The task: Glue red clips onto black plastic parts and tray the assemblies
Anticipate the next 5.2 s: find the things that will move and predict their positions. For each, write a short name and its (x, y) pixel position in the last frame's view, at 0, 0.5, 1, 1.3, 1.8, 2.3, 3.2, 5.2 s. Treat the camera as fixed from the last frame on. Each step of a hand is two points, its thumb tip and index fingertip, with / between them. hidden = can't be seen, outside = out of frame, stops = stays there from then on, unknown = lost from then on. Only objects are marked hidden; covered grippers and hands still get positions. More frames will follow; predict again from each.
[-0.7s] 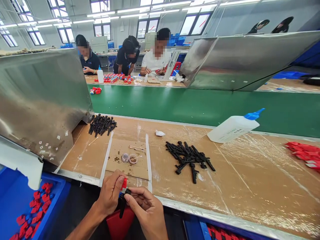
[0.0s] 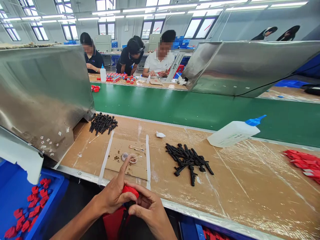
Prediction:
red and blue plastic clip: (130, 192) (145, 197) (150, 205) (153, 213) (152, 207) (157, 216) (181, 224) hidden
black plastic stem part: (125, 215) (137, 204) (140, 209) (142, 217) (142, 211) (148, 220) hidden hidden
left hand: (135, 197)/(130, 158) (141, 214)/(147, 190) (143, 218)/(146, 192) (144, 221)/(148, 201) (145, 215)/(147, 197) (147, 223)/(149, 210) outside/(175, 226) unknown
right hand: (126, 208)/(126, 184) (143, 216)/(148, 192) (146, 223)/(147, 192) (148, 231)/(148, 201) (154, 223)/(152, 192) (169, 232)/(160, 205) (186, 236)/(185, 215) unknown

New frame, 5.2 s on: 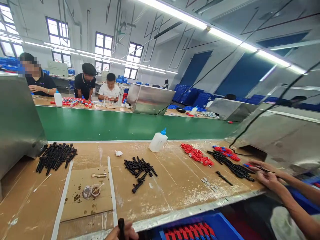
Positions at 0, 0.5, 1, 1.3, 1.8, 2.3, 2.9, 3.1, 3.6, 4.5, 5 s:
black plastic stem part: hidden (82, 231) (85, 217) (85, 215) (87, 216) (87, 214) (87, 215) (87, 215) (87, 215) (84, 217) (84, 222)
cotton swab: (99, 187) (99, 187) (99, 189) (96, 188) (104, 187) (99, 199) (97, 202) (96, 201) (95, 204) (100, 188) (100, 192)

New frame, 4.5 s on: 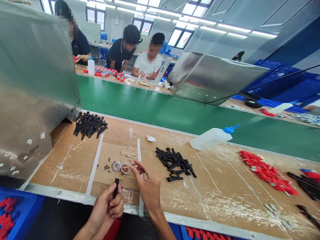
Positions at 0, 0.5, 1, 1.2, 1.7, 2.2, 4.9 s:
black plastic stem part: (115, 189) (116, 194) (130, 207) (132, 210) (133, 213) (135, 214) hidden
crumpled white tissue: (151, 139) (150, 140) (145, 197) (143, 200) (146, 204) (165, 172) (146, 135)
left hand: (116, 183)/(121, 192) (116, 189)/(121, 198) (130, 200)/(136, 213) (131, 203)/(137, 217) (136, 207)/(137, 219) (135, 208)/(137, 223) outside
right hand: (135, 167)/(135, 161) (148, 135)/(150, 136) (143, 200)/(142, 195) (142, 202)/(141, 197) (141, 205)/(141, 203) (164, 171)/(159, 166) unknown

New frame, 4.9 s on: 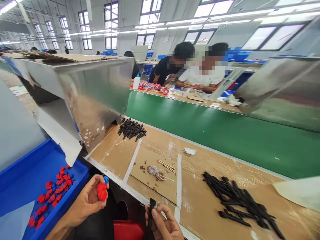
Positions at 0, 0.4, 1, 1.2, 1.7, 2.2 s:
black plastic stem part: hidden (159, 213) (157, 213) (156, 214) (166, 222) (171, 229)
red and blue plastic clip: (103, 189) (124, 191) (155, 194) (156, 197) (172, 216) (181, 224)

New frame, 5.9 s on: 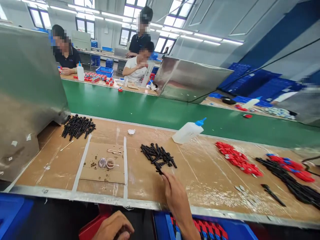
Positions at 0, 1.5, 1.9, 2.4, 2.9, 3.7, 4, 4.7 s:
cotton swab: (114, 165) (115, 163) (118, 165) (110, 173) (110, 174) (114, 164) stops
black plastic stem part: (160, 171) (95, 179) (96, 179) (96, 179) (95, 179) hidden hidden hidden
left hand: (129, 229)/(133, 232) (96, 176)/(99, 183) (97, 176)/(100, 183) (97, 175)/(101, 181) (96, 175)/(100, 181) (86, 125)/(85, 122) (90, 132)/(89, 129) (123, 200)/(130, 194)
right hand: (162, 179)/(158, 173) (119, 164)/(119, 161) (121, 165)/(122, 163) (112, 176)/(112, 172) (112, 176)/(112, 171) (132, 164)/(133, 158) (151, 160)/(152, 155) unknown

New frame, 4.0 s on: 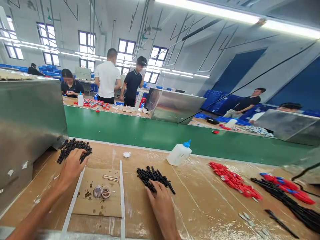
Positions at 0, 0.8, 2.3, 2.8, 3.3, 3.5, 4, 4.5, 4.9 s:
cotton swab: (110, 193) (110, 193) (111, 189) (114, 189) (109, 200) (107, 201) stops
left hand: (87, 157)/(86, 153) (119, 238)/(126, 229) (94, 203)/(97, 212) stops

